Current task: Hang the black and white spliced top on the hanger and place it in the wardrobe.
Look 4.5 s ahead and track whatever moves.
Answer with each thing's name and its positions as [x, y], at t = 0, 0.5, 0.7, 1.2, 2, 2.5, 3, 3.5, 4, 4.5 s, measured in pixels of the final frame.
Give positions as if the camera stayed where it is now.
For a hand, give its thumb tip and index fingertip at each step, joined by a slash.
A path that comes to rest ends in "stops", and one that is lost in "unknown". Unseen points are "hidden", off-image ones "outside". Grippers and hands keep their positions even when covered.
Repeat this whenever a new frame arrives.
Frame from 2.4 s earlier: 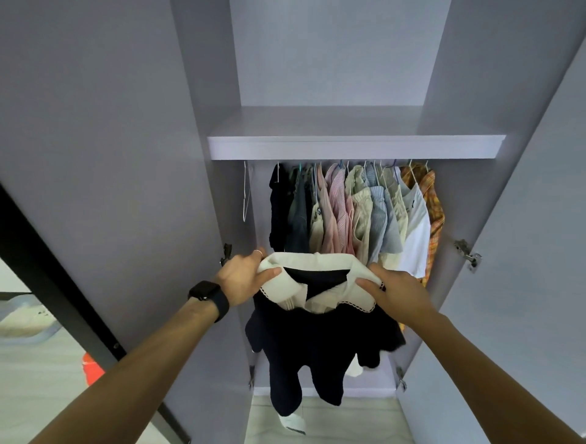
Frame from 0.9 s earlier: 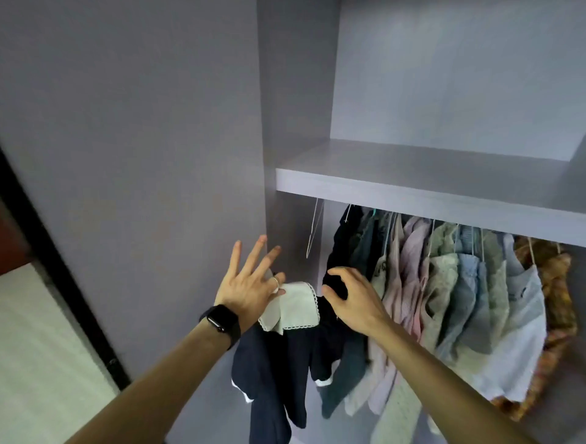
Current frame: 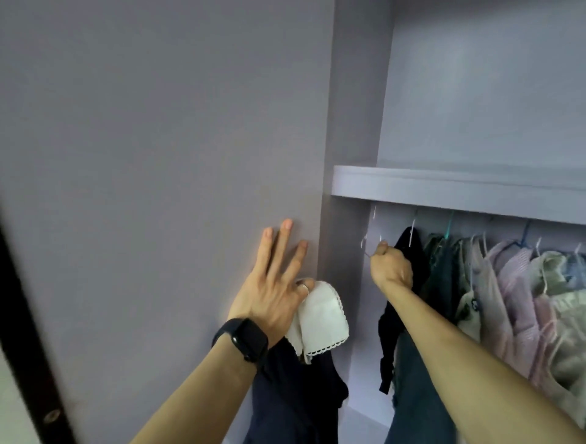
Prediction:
black top with white collar: [298, 380] [314, 420] outside outside outside outside outside outside outside outside
white wire hanger: [369, 240] [424, 276] [442, 325] outside outside outside outside [544, 421] [577, 434] outside
left hand: [298, 292]/[312, 273] [328, 325]/[318, 310] [362, 384]/[356, 364] outside outside outside outside [443, 313]/[455, 320] [367, 228]/[374, 231] [410, 182]/[406, 190]
right hand: [386, 241]/[376, 257] [491, 320]/[512, 358] outside outside outside outside outside [584, 391]/outside outside outside

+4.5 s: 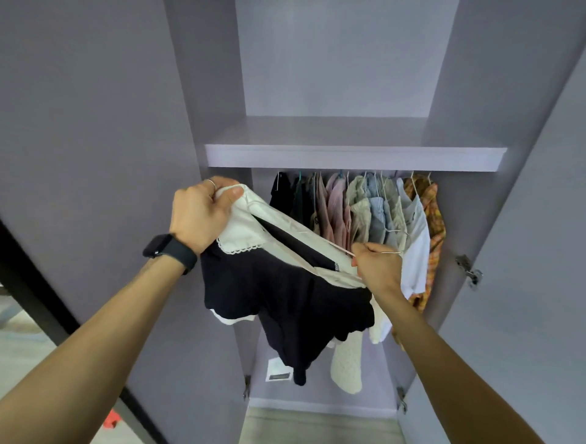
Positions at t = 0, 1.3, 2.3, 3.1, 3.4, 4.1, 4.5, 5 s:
black top with white collar: [288, 298] [308, 335] [307, 328] [313, 336] [314, 348] [311, 348] [293, 362] [298, 374]
white wire hanger: [330, 261] [327, 282] [353, 284] [351, 301] [349, 304] [310, 304] [300, 306] [298, 322]
left hand: [236, 186]/[238, 187] [286, 221]/[269, 227] [242, 285]/[238, 285] [297, 282]/[276, 297] [281, 301]/[276, 307] [274, 314]/[273, 289] [298, 299]/[294, 309] [316, 303]/[304, 311]
right hand: [357, 251]/[348, 259] [321, 275]/[338, 287] [364, 264]/[380, 287] [348, 277]/[365, 301] [349, 276]/[366, 302] [309, 280]/[323, 306] [298, 280]/[304, 295] [317, 292]/[320, 305]

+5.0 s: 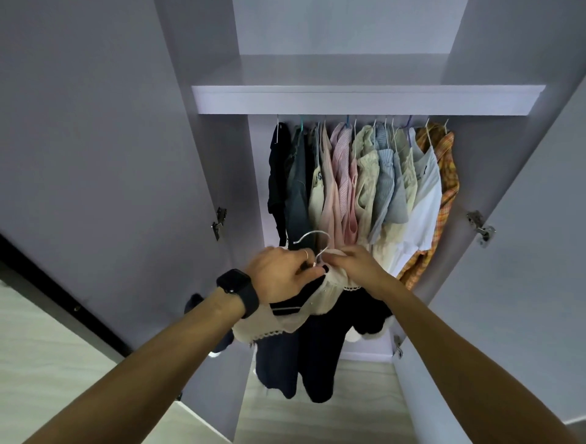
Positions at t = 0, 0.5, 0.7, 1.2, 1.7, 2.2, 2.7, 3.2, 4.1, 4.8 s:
black top with white collar: [302, 334] [271, 308] [265, 305] [294, 310] [334, 304] [339, 291] [341, 296] [328, 307] [329, 309] [252, 241]
white wire hanger: [302, 284] [283, 258] [274, 262] [298, 261] [345, 253] [356, 235] [365, 243] [337, 259] [300, 239] [241, 170]
left hand: [321, 265]/[309, 272] [286, 240]/[280, 254] [276, 236]/[275, 247] [301, 236]/[296, 245] [348, 230]/[336, 237] [346, 210]/[344, 203] [259, 249]/[258, 253] [341, 240]/[334, 242] [281, 221]/[282, 207] [205, 175]/[203, 148]
right hand: [322, 253]/[325, 265] [350, 237]/[342, 232] [345, 257]/[343, 260] [373, 238]/[371, 244] [390, 241]/[388, 258] [375, 233]/[372, 240] [390, 231]/[386, 234] [356, 251]/[352, 254] [328, 251]/[337, 257] [254, 186]/[254, 192]

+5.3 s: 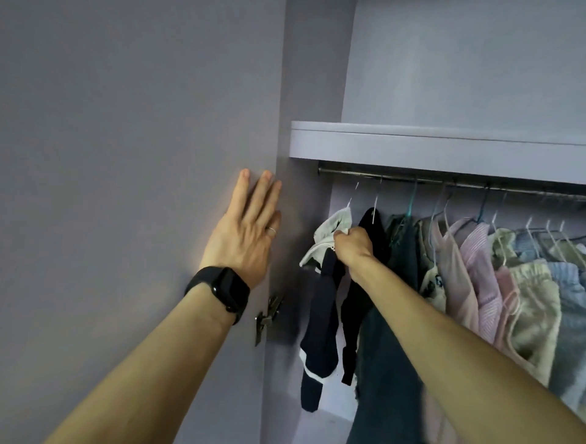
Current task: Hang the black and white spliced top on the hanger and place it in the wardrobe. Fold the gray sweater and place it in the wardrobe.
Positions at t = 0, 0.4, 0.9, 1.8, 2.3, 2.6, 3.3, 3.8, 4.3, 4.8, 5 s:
black top with white collar: [322, 307] [319, 279] [318, 250] [414, 301] hidden hidden hidden hidden hidden hidden hidden
white wire hanger: [342, 229] [333, 210] [336, 188] hidden hidden hidden hidden hidden hidden hidden hidden
left hand: [280, 240]/[289, 201] [280, 236]/[291, 195] [272, 244]/[275, 212] unknown
right hand: [339, 234]/[334, 238] [332, 217]/[335, 218] [307, 269]/[317, 260] unknown

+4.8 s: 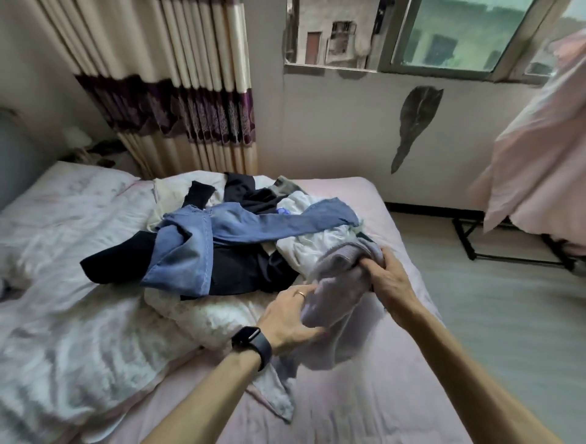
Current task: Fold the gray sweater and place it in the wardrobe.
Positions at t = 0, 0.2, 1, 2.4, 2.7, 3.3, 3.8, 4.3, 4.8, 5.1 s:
gray sweater with black lettering: [339, 302] [346, 333] [340, 395] [310, 441] [310, 421] outside outside outside outside outside
left hand: [326, 328]/[319, 289] [319, 329]/[306, 333] [379, 379]/[407, 353] [351, 422]/outside [272, 426]/[250, 432] outside outside outside outside outside
right hand: [362, 258]/[360, 253] [388, 261]/[388, 260] outside/[396, 422] outside/[361, 403] [421, 399]/[405, 396] outside outside outside outside outside

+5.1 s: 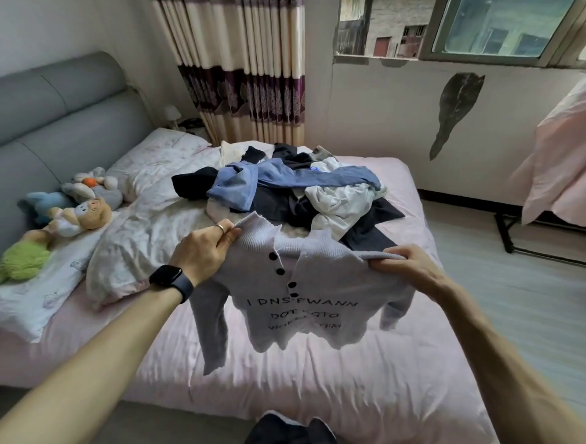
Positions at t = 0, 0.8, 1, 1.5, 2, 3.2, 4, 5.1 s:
gray sweater with black lettering: [298, 307] [319, 294] [320, 300] [318, 303] [315, 308] [344, 291] [356, 294] [358, 290]
left hand: [237, 231]/[230, 234] [300, 241]/[294, 248] [303, 246]/[299, 251] [299, 257]/[297, 256] [353, 302]/[352, 289] [389, 287]/[389, 286] [429, 313]/[423, 311] [400, 283]/[396, 295]
right hand: [372, 262]/[378, 272] [368, 269]/[372, 271] [362, 275]/[366, 273] [347, 270]/[349, 267] [372, 334]/[379, 335] [469, 328]/[470, 324] [486, 352]/[483, 352] [422, 304]/[423, 300]

